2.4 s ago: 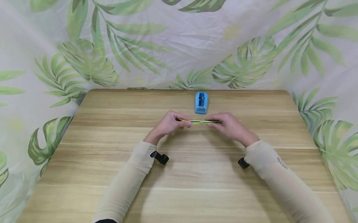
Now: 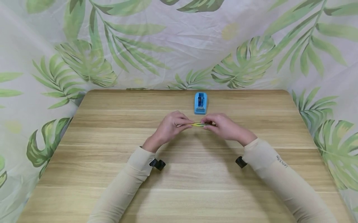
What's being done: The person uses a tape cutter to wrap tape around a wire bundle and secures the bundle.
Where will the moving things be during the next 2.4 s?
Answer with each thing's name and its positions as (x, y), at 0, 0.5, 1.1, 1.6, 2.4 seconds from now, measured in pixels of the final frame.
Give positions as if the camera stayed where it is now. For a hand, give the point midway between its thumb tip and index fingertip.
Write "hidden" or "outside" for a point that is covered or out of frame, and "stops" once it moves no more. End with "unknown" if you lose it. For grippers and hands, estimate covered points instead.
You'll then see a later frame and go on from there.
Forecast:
bundle of yellow and green wires: (198, 125) (200, 130) (194, 130) (191, 129) (185, 130)
left hand: (186, 126) (186, 130) (182, 130) (175, 128) (167, 130)
right hand: (195, 126) (198, 135) (194, 134) (198, 130) (191, 132)

